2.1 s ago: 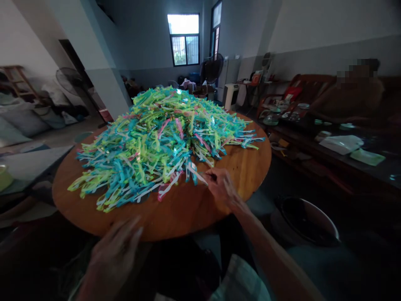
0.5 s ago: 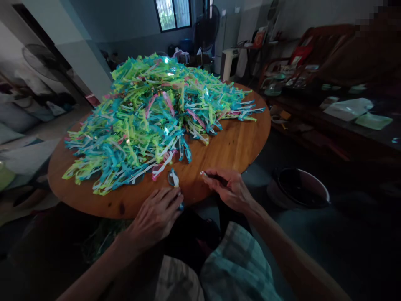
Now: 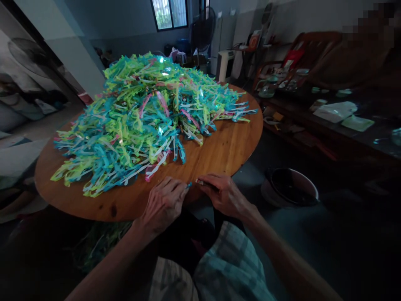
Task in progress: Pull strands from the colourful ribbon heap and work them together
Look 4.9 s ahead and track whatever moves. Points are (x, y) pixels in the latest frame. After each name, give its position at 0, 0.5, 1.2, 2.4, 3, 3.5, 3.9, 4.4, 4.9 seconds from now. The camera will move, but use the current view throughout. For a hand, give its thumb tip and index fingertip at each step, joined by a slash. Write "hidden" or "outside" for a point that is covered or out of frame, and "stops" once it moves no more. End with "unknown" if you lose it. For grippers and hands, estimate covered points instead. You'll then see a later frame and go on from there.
small metal hand tool: (202, 181) (202, 183) (192, 189) hidden hidden hidden (184, 150) (190, 174) (189, 174)
blue ribbon strand: hidden hidden (178, 152) (188, 151) (169, 164) (173, 174) (175, 178) (179, 177) (180, 176)
left hand: (185, 190)/(187, 193) (189, 189)/(191, 192) (179, 193)/(179, 201) (146, 186)/(147, 180) (168, 168)/(169, 172) (171, 175)/(175, 175) (172, 180)/(175, 182) (176, 181)/(181, 182) (176, 181)/(182, 181)
right hand: (201, 186)/(196, 186) (202, 187)/(195, 184) (196, 193)/(185, 190) (193, 166)/(194, 167) (183, 145)/(185, 148) (179, 147)/(177, 148) (186, 158)/(184, 156) (191, 181)/(182, 178) (191, 180)/(181, 176)

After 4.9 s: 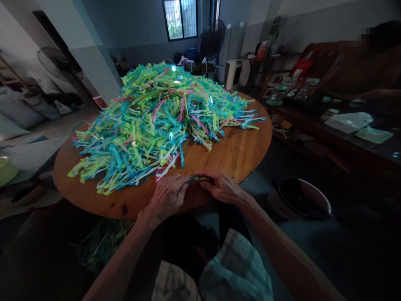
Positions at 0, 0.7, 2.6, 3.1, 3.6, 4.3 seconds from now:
small metal hand tool: (199, 177) (201, 176) hidden (210, 164) (208, 167) (210, 171)
blue ribbon strand: (182, 155) (182, 155) (179, 146) (200, 168) (202, 166) (199, 174)
left hand: (185, 184)/(190, 184) (187, 183)/(191, 184) (181, 152)/(179, 156) (190, 171)/(187, 175) (190, 172)/(197, 173) (197, 178)/(200, 178)
right hand: (201, 184)/(191, 179) (197, 182)/(192, 176) (193, 142)/(191, 139) (215, 167)/(210, 168) (210, 172)/(203, 173) (208, 175)/(202, 173)

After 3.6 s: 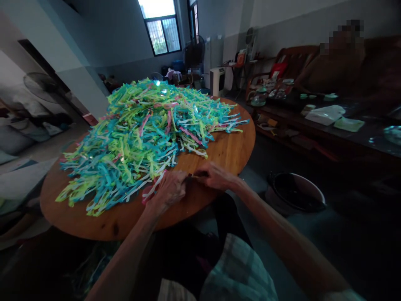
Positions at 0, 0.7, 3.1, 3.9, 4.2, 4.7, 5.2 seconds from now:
small metal hand tool: (197, 175) (197, 179) hidden hidden (205, 178) (201, 182) (200, 184)
blue ribbon strand: (189, 176) (185, 184) hidden hidden hidden hidden hidden
yellow-green and white ribbon strand: (197, 151) (197, 151) (184, 162) (184, 181) (191, 193) (192, 184) (193, 187)
left hand: (180, 182)/(187, 183) (186, 187)/(190, 188) (176, 182)/(179, 173) (180, 197)/(182, 191) (186, 199)/(188, 191) (185, 192)/(188, 191) (185, 191)/(189, 193)
right hand: (200, 180)/(193, 181) (195, 184)/(191, 182) (182, 148)/(181, 149) unknown

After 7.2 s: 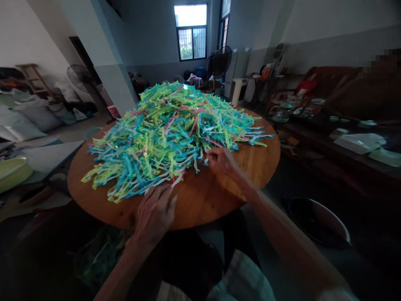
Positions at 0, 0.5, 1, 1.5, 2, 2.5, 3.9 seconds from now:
small metal hand tool: hidden (221, 180) (216, 188) (215, 190) (213, 195) (211, 197) hidden
pink and white ribbon strand: (177, 181) (182, 187) (197, 200) (199, 194) (202, 197) (202, 198) hidden
left hand: (173, 196)/(175, 187) (186, 193)/(182, 194) (195, 208)/(198, 201) (196, 198)/(197, 202) (200, 200)/(198, 204) (199, 201)/(199, 206) unknown
right hand: (210, 157)/(211, 162) (219, 183)/(220, 181) (215, 194)/(210, 193) (213, 194)/(208, 196) (213, 197)/(206, 200) (212, 201)/(205, 203) (190, 165)/(191, 157)

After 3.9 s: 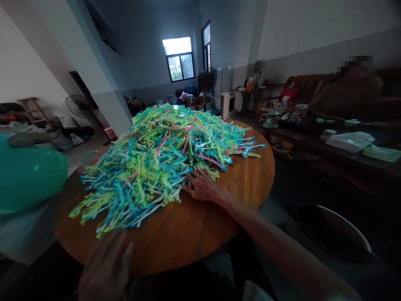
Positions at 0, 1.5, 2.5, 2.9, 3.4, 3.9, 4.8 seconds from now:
small metal hand tool: hidden hidden (222, 216) (224, 211) (238, 227) (233, 236) (228, 248)
blue and white ribbon strand: hidden (204, 218) (203, 209) (208, 222) (218, 236) (225, 238) (219, 247)

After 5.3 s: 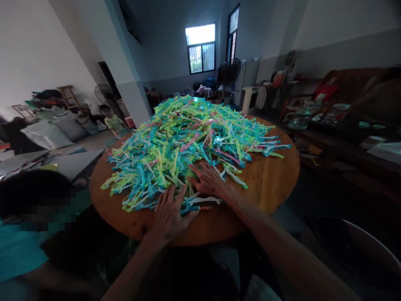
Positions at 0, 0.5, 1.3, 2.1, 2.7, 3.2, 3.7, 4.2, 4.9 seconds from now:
left hand: (193, 209)/(187, 186) (189, 199)/(190, 183) (187, 199)/(190, 188) (172, 196)/(173, 198) (159, 189)/(159, 190) (143, 195)/(143, 194) (138, 196)/(134, 195) stops
right hand: (190, 179)/(190, 166) (194, 192)/(191, 176) (201, 194)/(193, 178) (199, 197)/(194, 179) (200, 190)/(194, 179) (200, 186)/(192, 175) (202, 186)/(195, 176) (203, 181)/(194, 169) (176, 116)/(185, 113)

